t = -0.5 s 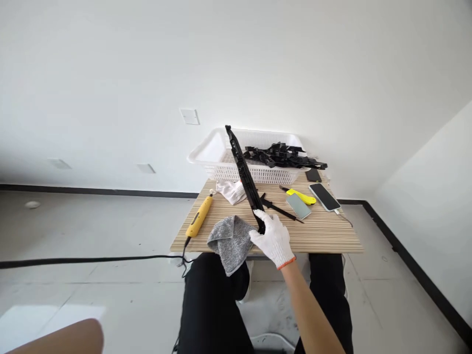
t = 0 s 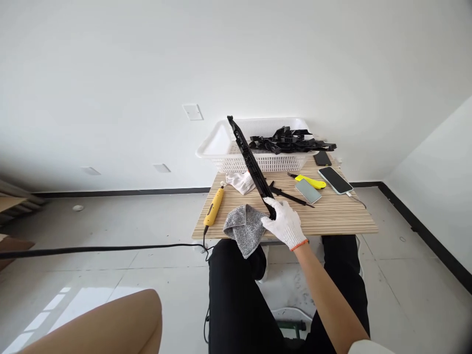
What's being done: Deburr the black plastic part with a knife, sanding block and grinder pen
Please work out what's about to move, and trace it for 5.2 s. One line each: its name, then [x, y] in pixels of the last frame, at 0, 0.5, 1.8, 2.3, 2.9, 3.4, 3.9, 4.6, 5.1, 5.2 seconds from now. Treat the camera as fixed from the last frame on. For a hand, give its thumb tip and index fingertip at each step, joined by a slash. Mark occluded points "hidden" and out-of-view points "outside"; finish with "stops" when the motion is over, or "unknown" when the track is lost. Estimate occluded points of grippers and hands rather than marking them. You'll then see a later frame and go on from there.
long black plastic part: [252, 165] [254, 165] [241, 171] [244, 171] [267, 171] [267, 189] [266, 188] [267, 192] [270, 190] [270, 190]
yellow grinder pen: [215, 206] [215, 206] [215, 206] [215, 206] [215, 206] [215, 206] [215, 207] [229, 152] [242, 156] [243, 156]
grey cloth: [245, 227] [250, 226] [254, 215] [254, 215] [256, 216] [253, 222] stops
right hand: [265, 218]/[266, 200] [267, 216]/[269, 198] [275, 208]/[283, 207] [275, 207]/[282, 208] [275, 224]/[265, 227] [279, 227]/[257, 233] [272, 224]/[256, 229] [272, 217]/[256, 227] [282, 213]/[266, 213] [283, 213]/[267, 214]

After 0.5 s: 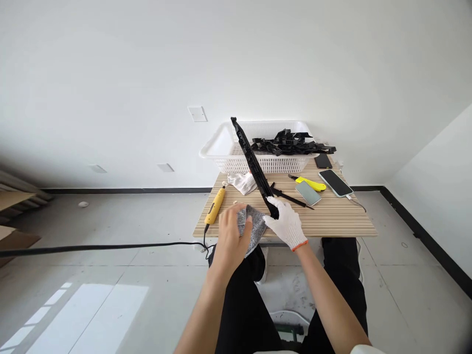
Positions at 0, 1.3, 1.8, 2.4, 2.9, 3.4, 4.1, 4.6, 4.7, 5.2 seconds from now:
long black plastic part: [254, 165] [242, 171] [245, 171] [267, 172] [267, 188] [266, 188] [266, 192] [269, 190] [270, 190] [273, 193]
yellow grinder pen: [215, 206] [215, 206] [215, 206] [215, 206] [215, 206] [216, 206] [231, 152] [243, 156] [244, 157] [243, 170]
grey cloth: [250, 225] [254, 215] [254, 215] [256, 216] [252, 220] stops
right hand: [267, 216]/[269, 198] [275, 209]/[283, 208] [275, 207]/[282, 208] [274, 223]/[264, 226] [278, 227]/[256, 232] [271, 223]/[256, 228] [271, 217]/[256, 227] [281, 212]/[265, 213] [282, 212]/[266, 213] [287, 213]/[269, 214]

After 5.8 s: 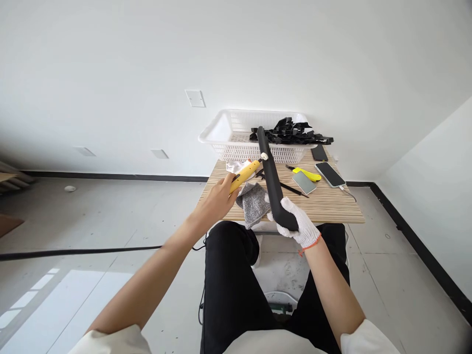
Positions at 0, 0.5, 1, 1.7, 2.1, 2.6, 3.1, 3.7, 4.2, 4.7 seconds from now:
yellow grinder pen: [243, 177] [241, 196] [242, 217] [243, 173] [246, 145] [248, 152] [245, 176] [240, 214] [237, 187] [247, 167]
left hand: [239, 187]/[239, 179] [236, 207]/[235, 204] [233, 228]/[234, 222] [237, 185]/[237, 177] [244, 155]/[241, 146] [244, 165]/[241, 155] unknown
right hand: [284, 198]/[267, 199] [286, 196]/[267, 199] [291, 192]/[278, 210] [286, 193]/[267, 200] [288, 192]/[266, 198] [289, 192]/[267, 198] [288, 193]/[267, 200] [286, 194]/[271, 204] [282, 196]/[265, 200] [282, 196]/[264, 199]

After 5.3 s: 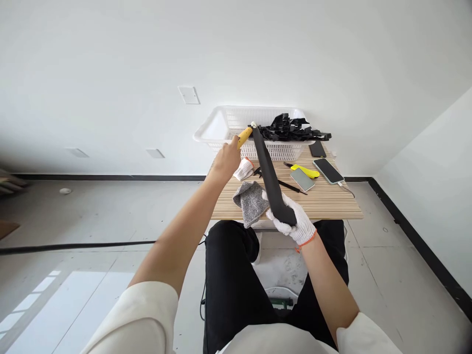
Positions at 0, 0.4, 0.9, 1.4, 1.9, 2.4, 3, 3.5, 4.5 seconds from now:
yellow grinder pen: [241, 139] [241, 149] [239, 176] [240, 213] [242, 163] [248, 135] [245, 144] [247, 174] [249, 188]
left hand: [239, 151]/[237, 140] [237, 162]/[236, 152] [231, 191]/[235, 177] [223, 227]/[236, 210] [233, 177]/[234, 166] [239, 148]/[242, 134] [237, 158]/[241, 143] [226, 194]/[240, 175] [226, 209]/[243, 186]

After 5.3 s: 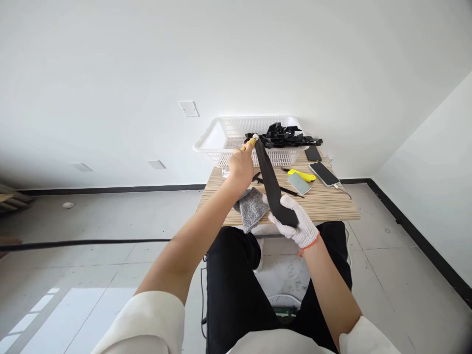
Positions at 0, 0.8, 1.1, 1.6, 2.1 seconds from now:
yellow grinder pen: [247, 148] [246, 203] [249, 232] [216, 198] [215, 195]
left hand: [243, 161]/[246, 144] [224, 228]/[242, 204] [221, 258]/[240, 230] [213, 209]/[211, 205] [244, 197]/[236, 189]
right hand: [281, 196]/[263, 201] [278, 201]/[264, 206] [278, 204]/[277, 213] [282, 202]/[265, 205] [293, 200]/[276, 213]

